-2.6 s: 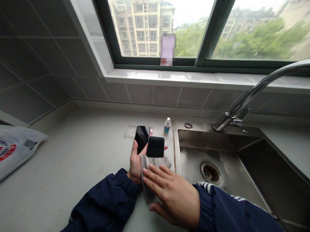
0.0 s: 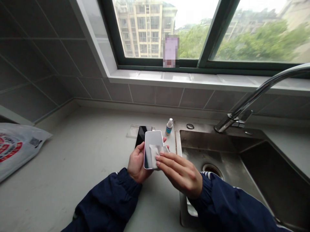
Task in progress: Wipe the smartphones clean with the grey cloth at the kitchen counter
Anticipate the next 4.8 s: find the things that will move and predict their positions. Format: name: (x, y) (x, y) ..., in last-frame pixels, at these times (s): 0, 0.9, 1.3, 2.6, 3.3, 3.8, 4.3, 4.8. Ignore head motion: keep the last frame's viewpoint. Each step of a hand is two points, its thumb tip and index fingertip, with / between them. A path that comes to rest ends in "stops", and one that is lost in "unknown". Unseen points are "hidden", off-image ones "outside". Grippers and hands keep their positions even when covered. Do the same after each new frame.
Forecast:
pink smartphone: (155, 150) (158, 137) (151, 143) (156, 150) (157, 152) (161, 166) (157, 154) (158, 157)
grey cloth: (157, 157) (169, 159) (165, 169) (149, 159) (154, 163) (162, 146) (153, 167) (163, 151)
left hand: (149, 141)/(164, 139) (153, 145)/(152, 140) (152, 153)/(153, 133) (149, 144)/(166, 147) (144, 144)/(168, 150) (151, 147)/(174, 154) (142, 143)/(167, 149) (143, 143)/(166, 147)
right hand: (166, 171)/(155, 164) (172, 148)/(173, 145) (169, 154)/(166, 154) (150, 193)/(145, 165) (153, 202)/(146, 167) (160, 168)/(156, 146) (151, 205)/(145, 172) (162, 174)/(160, 152)

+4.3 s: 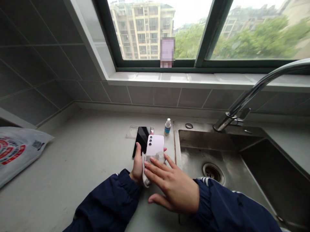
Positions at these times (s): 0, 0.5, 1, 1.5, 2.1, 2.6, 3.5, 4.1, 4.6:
pink smartphone: (155, 153) (156, 157) (157, 159) (156, 157) (158, 157) (156, 155) (158, 157) (144, 146) (149, 150)
grey cloth: (151, 167) (161, 150) (165, 148) (160, 155) (157, 162) (153, 170) (156, 163) (157, 185) (165, 190)
left hand: (140, 143)/(165, 149) (141, 143)/(165, 146) (144, 145)/(166, 147) (142, 144)/(165, 147) (143, 144)/(167, 149) (141, 143)/(167, 149) (149, 146)/(167, 147) (137, 142)/(152, 136) (142, 143)/(158, 141)
right hand: (149, 203)/(143, 172) (160, 173)/(157, 152) (162, 165)/(161, 145) (155, 181)/(155, 155) (152, 191)/(150, 162) (149, 205)/(146, 171) (157, 183)/(149, 165) (160, 186)/(157, 189) (172, 133)/(178, 115)

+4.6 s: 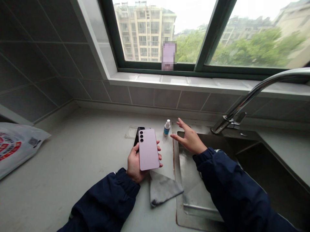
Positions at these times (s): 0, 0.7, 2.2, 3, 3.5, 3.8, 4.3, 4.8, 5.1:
small white spray bottle with blue label: (167, 128) (175, 138) (169, 152) (168, 153) (169, 153) (168, 154) (169, 155) (172, 151) (175, 147)
left hand: (142, 143)/(158, 141) (143, 143)/(160, 143) (146, 145)/(160, 145) (146, 145)/(161, 148) (146, 145)/(161, 147) (145, 145)/(160, 146) stops
right hand: (172, 134)/(178, 117) (173, 136)/(173, 130) (163, 154)/(161, 144) (161, 153)/(158, 143) (161, 154)/(158, 143) (161, 155)/(158, 147) (162, 160)/(158, 150) (164, 155)/(160, 144) (167, 150)/(165, 140)

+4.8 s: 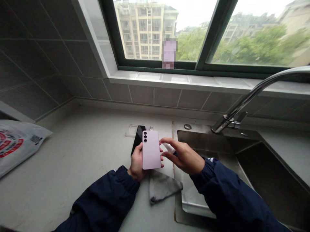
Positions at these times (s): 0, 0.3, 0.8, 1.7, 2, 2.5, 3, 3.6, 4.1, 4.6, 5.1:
small white spray bottle with blue label: (171, 150) (174, 145) (175, 142) (178, 140) (176, 140) (166, 157) (161, 164) (168, 152) (174, 146) (173, 153) (171, 151)
right hand: (163, 154)/(160, 143) (166, 148)/(165, 139) (167, 144)/(167, 134) (169, 142)/(169, 132) (169, 142)/(169, 132) (159, 163)/(156, 154) (156, 171)/(152, 160) (160, 155)/(160, 147) (166, 150)/(165, 140) (165, 159)/(163, 149) (164, 155)/(161, 146)

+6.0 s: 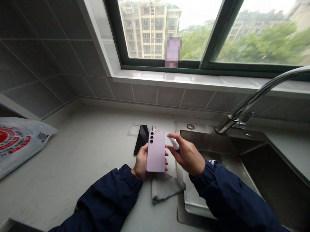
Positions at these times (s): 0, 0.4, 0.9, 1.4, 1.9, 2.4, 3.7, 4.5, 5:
grey cloth: (166, 186) (166, 186) (166, 186) (166, 186) (166, 186) (159, 185) (155, 140) (158, 152) (155, 148)
small white spray bottle with blue label: (175, 145) (176, 145) (182, 135) (172, 124) (171, 126) stops
left hand: (149, 142)/(166, 146) (149, 143)/(165, 146) (147, 142)/(164, 143) (148, 142)/(164, 143) (147, 142)/(164, 143) (147, 142)/(164, 143) (149, 143)/(157, 138) (148, 143)/(159, 142) (149, 143)/(159, 142)
right hand: (170, 147)/(168, 138) (169, 147)/(168, 138) (177, 138)/(180, 122) (169, 125)/(172, 113) (174, 124)/(184, 112) (152, 207)/(157, 192) (152, 156)/(150, 136) (146, 198)/(144, 161) (143, 178)/(148, 147)

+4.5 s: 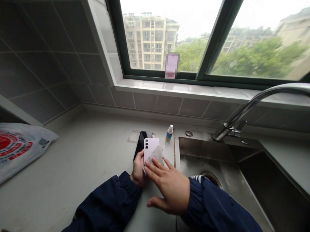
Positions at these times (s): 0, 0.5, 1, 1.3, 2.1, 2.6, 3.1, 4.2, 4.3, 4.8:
pink smartphone: (153, 156) (155, 158) (157, 164) (158, 166) (154, 160) (157, 168) (155, 164) stops
grey cloth: (157, 159) (154, 155) (157, 147) (158, 145) (156, 154) (157, 149) (156, 154) (157, 153) (157, 154) (157, 150)
left hand: (147, 150)/(159, 149) (148, 150)/(159, 149) (151, 151)/(158, 145) (153, 154)/(163, 155) (145, 148)/(162, 148) (148, 150)/(164, 151) (146, 148)/(162, 146) stops
right hand: (146, 206)/(144, 168) (143, 186)/(148, 154) (149, 168)/(155, 143) (151, 163)/(155, 140) (145, 185)/(146, 157) (149, 165)/(153, 145) (146, 176)/(149, 152) (147, 174)/(150, 151) (147, 180)/(149, 155) (147, 176)/(150, 151)

